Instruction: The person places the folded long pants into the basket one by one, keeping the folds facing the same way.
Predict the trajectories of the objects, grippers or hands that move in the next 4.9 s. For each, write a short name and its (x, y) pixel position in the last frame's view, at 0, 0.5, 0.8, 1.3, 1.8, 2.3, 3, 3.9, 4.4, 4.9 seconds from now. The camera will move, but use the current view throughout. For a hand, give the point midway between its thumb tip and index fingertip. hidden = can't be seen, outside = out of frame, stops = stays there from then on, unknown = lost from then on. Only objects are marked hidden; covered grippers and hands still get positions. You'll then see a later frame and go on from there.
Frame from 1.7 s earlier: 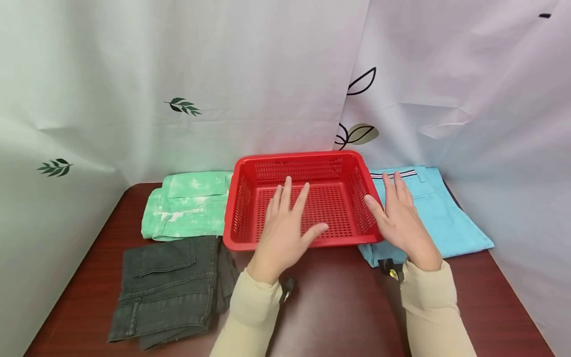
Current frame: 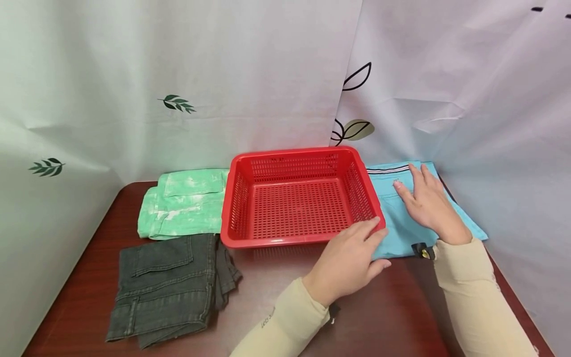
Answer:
light blue folded pants: (416, 209) (416, 209) (416, 209) (416, 209) (416, 209) (416, 209) (416, 209) (412, 214) (410, 220) (412, 224)
left hand: (387, 248) (400, 267) (404, 273) (400, 272) (397, 271) (393, 275) (386, 272) (383, 276) (379, 283) (376, 283)
right hand: (403, 174) (401, 176) (405, 175) (407, 177) (407, 182) (403, 188) (400, 193) (401, 198) (404, 205) (408, 212)

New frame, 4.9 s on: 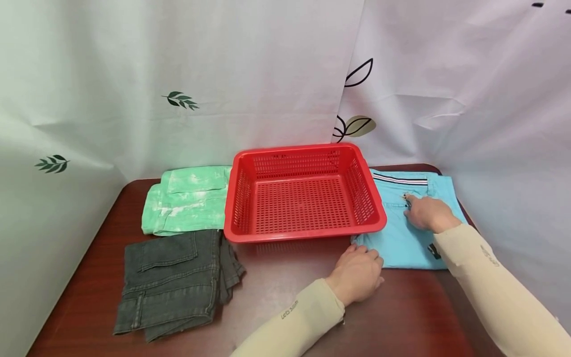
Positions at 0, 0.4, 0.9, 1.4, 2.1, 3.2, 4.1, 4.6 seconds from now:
left hand: (378, 278) (379, 279) (383, 280) (397, 297) (399, 289) (400, 277) (398, 268) (400, 264)
right hand: (409, 208) (412, 207) (405, 179) (393, 181) (401, 186) (406, 189) stops

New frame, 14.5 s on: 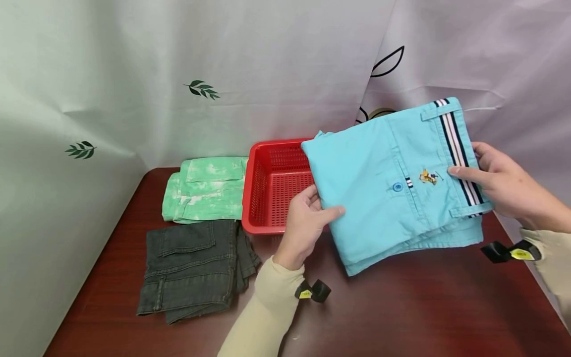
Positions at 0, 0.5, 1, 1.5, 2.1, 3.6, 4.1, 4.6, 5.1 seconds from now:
light blue folded pants: (394, 183) (381, 179) (369, 168) (358, 164) (345, 165) (332, 175) (334, 179) stops
left hand: (334, 193) (317, 181) (303, 172) (295, 170) (291, 167) (279, 166) (282, 168) (284, 170) (281, 174)
right hand: (451, 158) (441, 154) (428, 146) (413, 141) (393, 140) (378, 163) (379, 167) (374, 172) (365, 182)

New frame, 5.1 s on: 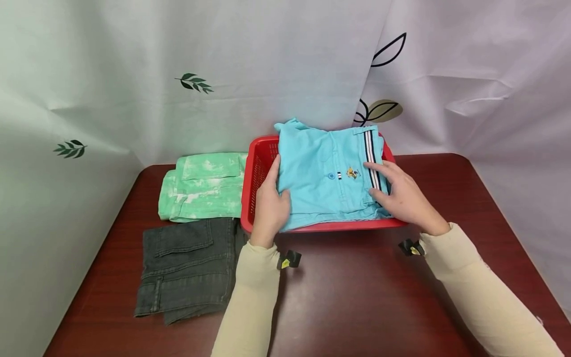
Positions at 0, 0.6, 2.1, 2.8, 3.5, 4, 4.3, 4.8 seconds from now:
light blue folded pants: (331, 177) (328, 178) (325, 179) (324, 182) stops
left hand: (278, 171) (278, 174) (281, 185) (292, 197) (289, 200) (290, 201) (294, 204) (295, 205)
right hand: (366, 178) (365, 181) (359, 188) (358, 191) (357, 193) (358, 190) (358, 193) (360, 199)

